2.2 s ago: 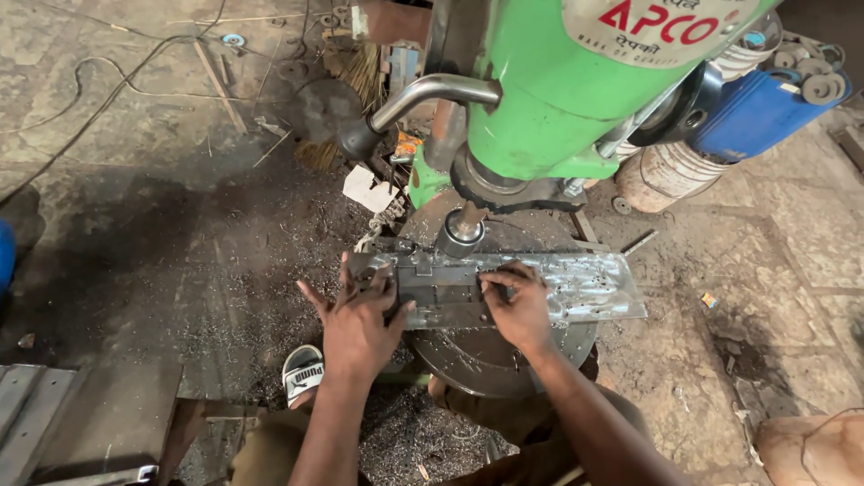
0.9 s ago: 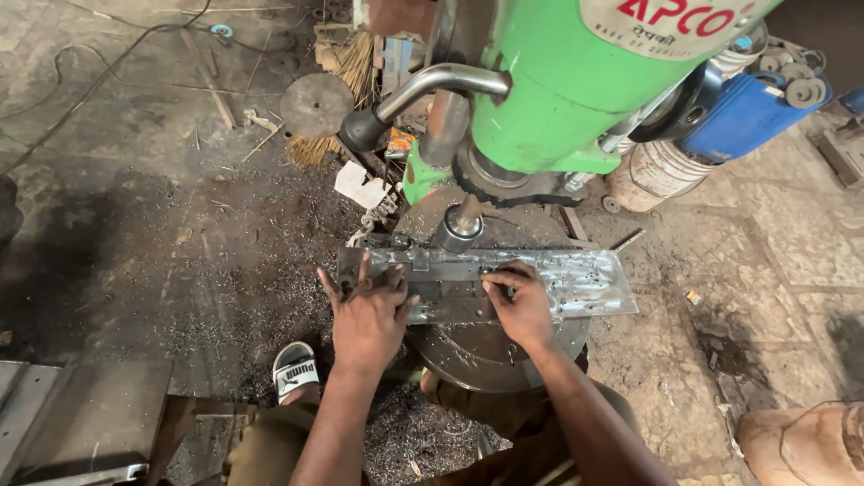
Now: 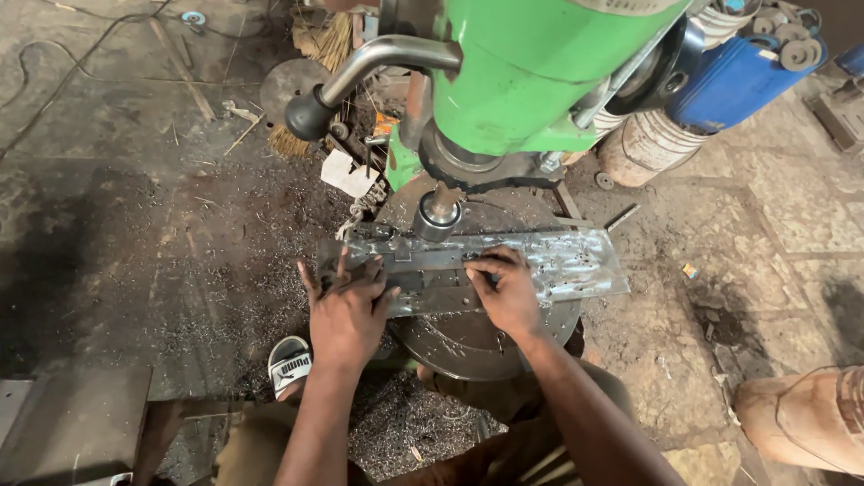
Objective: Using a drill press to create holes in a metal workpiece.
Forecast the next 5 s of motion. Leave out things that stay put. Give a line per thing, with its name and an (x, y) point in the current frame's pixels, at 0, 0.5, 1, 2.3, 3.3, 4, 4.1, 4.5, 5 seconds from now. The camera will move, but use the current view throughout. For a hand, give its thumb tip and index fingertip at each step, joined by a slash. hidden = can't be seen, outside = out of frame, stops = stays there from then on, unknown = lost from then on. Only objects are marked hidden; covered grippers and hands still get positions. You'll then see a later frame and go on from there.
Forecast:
long metal jig plate: (473, 273) (475, 273) (473, 271) (470, 252) (463, 254) (460, 263) stops
small flat metal strip: (429, 259) (427, 261) (423, 260) (420, 241) (418, 244) (422, 252) stops
drill press feed lever: hidden hidden hidden outside outside (557, 149) (554, 134) (557, 119) (560, 113)
left hand: (396, 293)/(387, 276) (396, 294)/(385, 272) (393, 292)/(384, 272) (399, 273)/(383, 253) (397, 272)/(382, 255) (397, 277)/(391, 263) stops
right hand: (470, 274)/(468, 265) (468, 275)/(466, 266) (466, 273)/(466, 263) outside outside (519, 199)/(517, 197) (520, 178)/(518, 177) (521, 150)/(519, 143) (522, 133)/(535, 133)

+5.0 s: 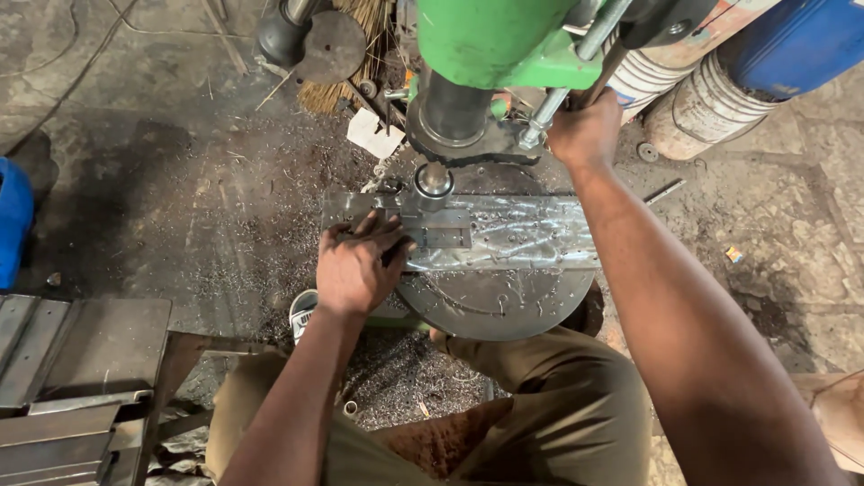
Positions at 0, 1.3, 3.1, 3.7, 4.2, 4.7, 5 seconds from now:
small flat metal strip: (432, 219) (433, 222) (417, 211) (417, 211) (415, 220) (420, 219) (451, 218)
drill press feed lever: (603, 73) hidden outside outside stops
left hand: (407, 248)/(402, 231) (407, 249)/(399, 232) (398, 410)/(397, 381) (394, 414)/(390, 390) (393, 406)/(392, 384) stops
right hand: (554, 93)/(569, 94) (594, 50)/(582, 48) outside (474, 234)/(472, 224) (458, 232)/(457, 221) (477, 227)/(458, 203) (511, 228)/(493, 204)

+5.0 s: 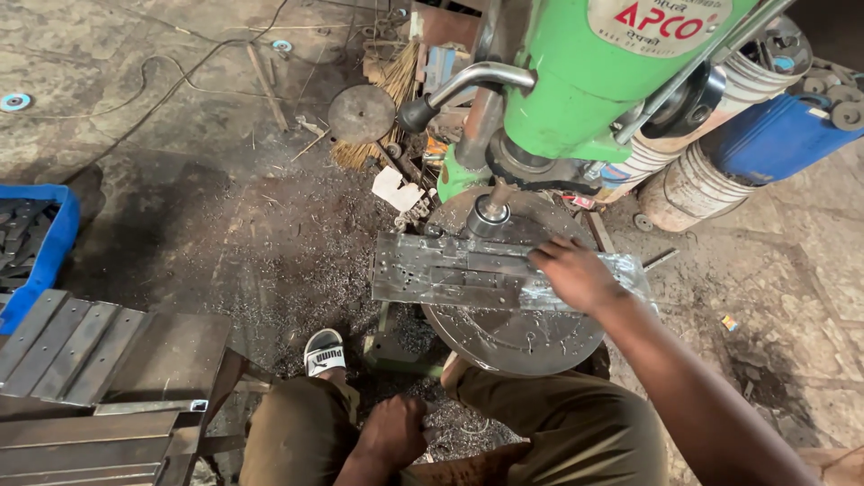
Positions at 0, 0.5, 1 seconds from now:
small flat metal strip: (497, 259) (524, 270) (572, 288)
left hand: (435, 430)/(429, 413) (425, 431)/(420, 420) (428, 460)/(426, 434)
right hand: (547, 271)/(531, 250) (543, 280)/(541, 265) (594, 302)/(600, 297)

